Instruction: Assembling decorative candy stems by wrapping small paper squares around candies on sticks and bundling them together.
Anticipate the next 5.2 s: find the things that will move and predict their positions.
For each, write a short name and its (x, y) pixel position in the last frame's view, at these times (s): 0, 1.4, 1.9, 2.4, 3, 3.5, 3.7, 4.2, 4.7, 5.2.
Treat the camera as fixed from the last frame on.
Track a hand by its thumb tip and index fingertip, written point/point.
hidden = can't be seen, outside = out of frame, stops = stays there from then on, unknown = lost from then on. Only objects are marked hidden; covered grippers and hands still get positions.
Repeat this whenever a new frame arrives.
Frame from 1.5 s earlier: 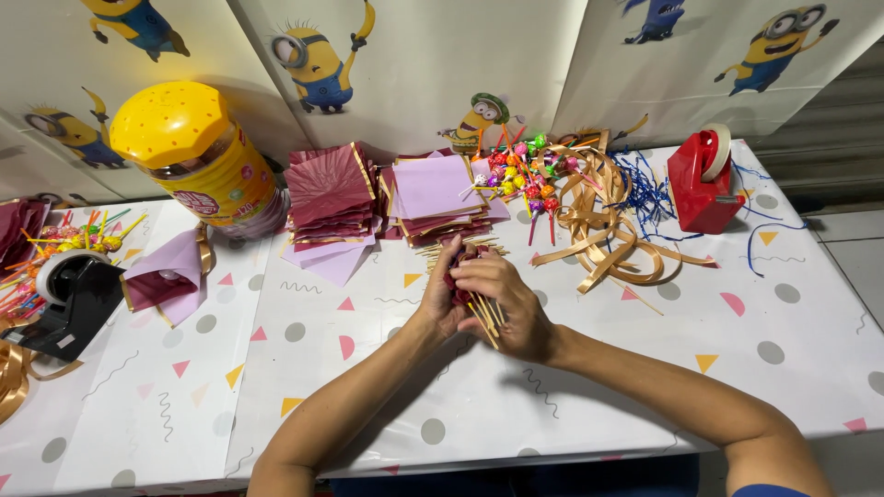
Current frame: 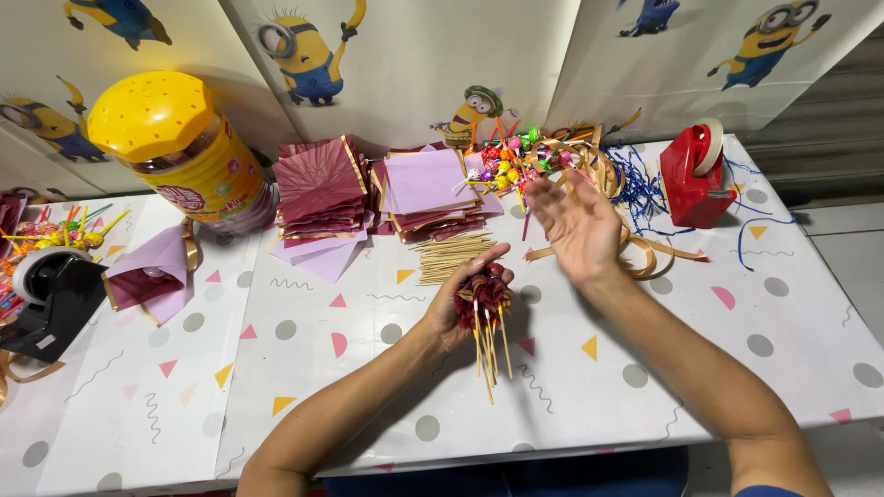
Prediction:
bundle of maroon paper-wrapped candy stems: (485, 304) (465, 281) (465, 282) (465, 284) (473, 278) (465, 274) (461, 271) (458, 268) stops
blue twist tie: hidden hidden hidden hidden (501, 236) hidden hidden hidden (440, 251) (452, 262)
left hand: (482, 261)/(506, 248) (454, 242)/(467, 251) (453, 241)/(468, 250) (454, 242)/(467, 250) (459, 239)/(470, 249) (452, 235)/(462, 245) (449, 231)/(458, 242) (437, 227)/(447, 236) (419, 225)/(428, 228) (427, 228)/(432, 232)
right hand: (594, 187)/(574, 179) (644, 189)/(643, 178) (643, 191)/(639, 194) (669, 170)/(672, 175) (514, 226)/(505, 223) (478, 278)/(467, 269) (482, 277)/(468, 267) (477, 270)/(465, 256) (467, 292)/(468, 251) (473, 279)/(467, 259)

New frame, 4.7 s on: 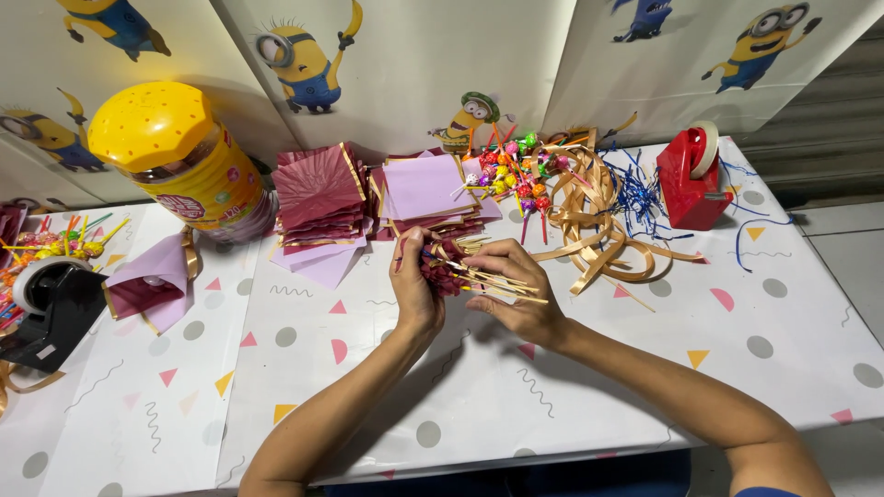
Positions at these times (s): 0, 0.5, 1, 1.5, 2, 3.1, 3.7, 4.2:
blue twist tie: (439, 260) (452, 270) (450, 268) (452, 272) (466, 284) (456, 272) stops
left hand: (419, 233)/(427, 236) (426, 236)/(431, 240) (426, 242)/(429, 245) (421, 239)/(425, 242) (423, 241)/(426, 244) (408, 244)/(409, 242) stops
right hand: (467, 300)/(467, 259) (472, 287)/(467, 268) (470, 284)/(464, 263) (470, 278)/(464, 264) (471, 283)/(466, 274) (475, 266)/(476, 262) (471, 263)/(474, 266) (474, 264)/(478, 278)

